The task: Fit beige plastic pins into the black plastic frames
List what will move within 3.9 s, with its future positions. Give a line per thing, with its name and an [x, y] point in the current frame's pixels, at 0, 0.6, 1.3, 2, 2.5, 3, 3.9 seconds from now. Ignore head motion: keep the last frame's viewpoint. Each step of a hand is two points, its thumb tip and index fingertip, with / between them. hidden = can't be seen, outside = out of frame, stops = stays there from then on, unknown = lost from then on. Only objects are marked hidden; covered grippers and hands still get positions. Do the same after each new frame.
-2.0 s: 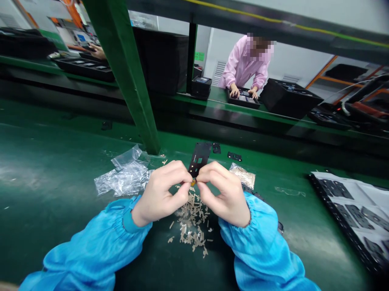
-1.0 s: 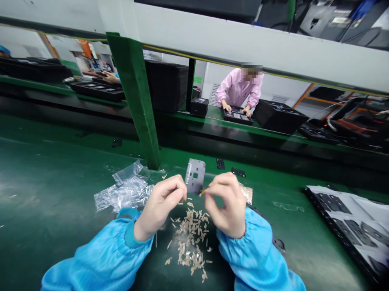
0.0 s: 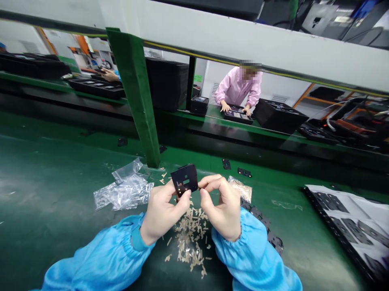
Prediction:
black plastic frame: [185, 180] [188, 182] [187, 181] [188, 180] [189, 182] [187, 186] [192, 187]
left hand: [187, 190]/[188, 194] [187, 192]/[186, 201] [187, 194]/[188, 198] [188, 194]/[191, 198] [191, 194]/[194, 197] [188, 199]/[186, 205] [194, 196]/[193, 204]
right hand: [203, 191]/[205, 196] [200, 189]/[202, 195] [199, 190]/[202, 196] [200, 192]/[203, 196] [199, 195]/[205, 200] [198, 199]/[204, 201] [201, 205]/[202, 207]

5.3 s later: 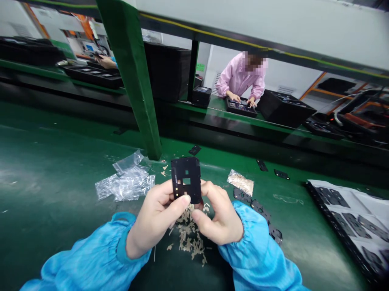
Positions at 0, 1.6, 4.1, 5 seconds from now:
black plastic frame: [186, 180] [187, 180] [266, 167] [266, 167]
left hand: [190, 196]/[187, 205] [190, 194]/[185, 207] [112, 262]/[112, 246] outside/[142, 261]
right hand: [194, 213]/[199, 209] [199, 197]/[198, 207] unknown

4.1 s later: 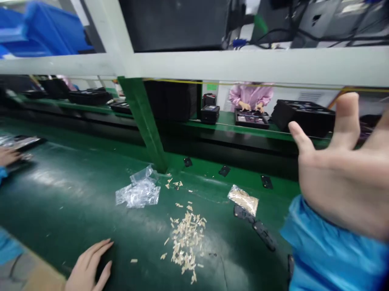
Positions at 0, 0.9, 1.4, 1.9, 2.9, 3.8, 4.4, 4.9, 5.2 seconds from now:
left hand: [109, 262]/[112, 248] outside/[132, 266] [161, 218]/[160, 220] [156, 238]/[144, 236] [155, 230]/[143, 229] [175, 195]/[175, 195] [173, 194]/[176, 194] [173, 198]/[173, 202] [173, 198]/[173, 201]

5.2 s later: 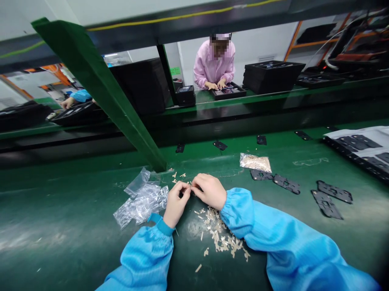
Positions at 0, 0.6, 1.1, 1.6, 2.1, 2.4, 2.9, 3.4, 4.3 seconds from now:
black plastic frame: [180, 148] [180, 148] [180, 148] [180, 148] [180, 148] [180, 148] [180, 148] [201, 143] [154, 190]
small amber and beige part: [190, 186] [190, 186] [189, 189] [189, 189] [187, 189] [191, 194] [188, 194] hidden hidden
left hand: [190, 188]/[191, 192] [190, 190]/[191, 195] [187, 189]/[187, 195] [190, 191]/[190, 197] [186, 190]/[186, 196] [190, 192]/[189, 199] [186, 191]/[186, 197] [189, 189]/[190, 196] [172, 191]/[183, 203]
right hand: [193, 187]/[193, 188] [193, 189]/[194, 190] [194, 185]/[199, 189] [192, 190]/[193, 191] [193, 189]/[193, 187] [194, 184]/[191, 185] [189, 192]/[188, 194] [200, 147]/[202, 143] [204, 182]/[207, 186]

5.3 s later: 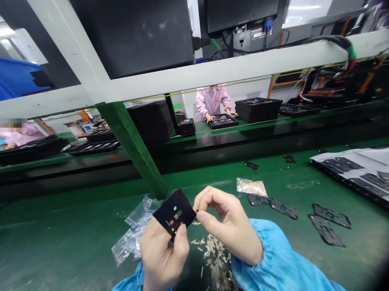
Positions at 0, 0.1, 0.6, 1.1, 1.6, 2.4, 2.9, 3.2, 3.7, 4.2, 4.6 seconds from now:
black plastic frame: [175, 214] [175, 214] [176, 208] [177, 207] [179, 205] [188, 207] [192, 203] [192, 200] [187, 198] [187, 196] [216, 167]
left hand: [179, 223]/[186, 231] [179, 223]/[186, 233] [179, 221]/[185, 240] [174, 223]/[181, 242] [177, 221]/[184, 236] [180, 224]/[185, 241] [182, 214]/[184, 244] [185, 210]/[183, 240] [187, 207]/[183, 238] [185, 207]/[191, 218] [189, 214]/[192, 210]
right hand: [197, 213]/[202, 218] [196, 214]/[202, 217] [195, 215]/[202, 217] [196, 215]/[203, 219] [195, 217]/[205, 218] [192, 228]/[203, 228] [194, 219]/[200, 228] [193, 219]/[200, 227] [192, 222]/[195, 215] [192, 208]/[204, 215] [211, 175]/[215, 173]

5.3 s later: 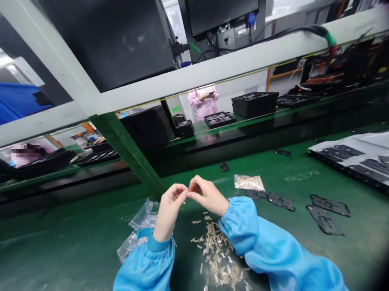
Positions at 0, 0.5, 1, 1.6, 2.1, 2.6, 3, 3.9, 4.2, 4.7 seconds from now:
small amber and beige part: hidden [188, 189] [188, 192] [183, 192] [185, 195] [185, 195] [184, 197] [184, 196] [184, 197] [180, 198]
left hand: [188, 191]/[188, 192] [188, 189]/[185, 186] [188, 193]/[184, 192] [179, 193]/[177, 190] [181, 196]/[181, 193] [181, 198]/[181, 196] [180, 197]/[179, 195] [179, 199]/[180, 197] [179, 200]/[181, 198] [178, 197]/[176, 196]
right hand: [187, 194]/[190, 193] [191, 191]/[191, 192] [191, 192]/[191, 196] [192, 194]/[187, 197] [190, 193]/[191, 197] [188, 195]/[185, 198] [188, 196]/[188, 199] [187, 195]/[190, 200] [186, 196]/[186, 198] [189, 194]/[189, 202]

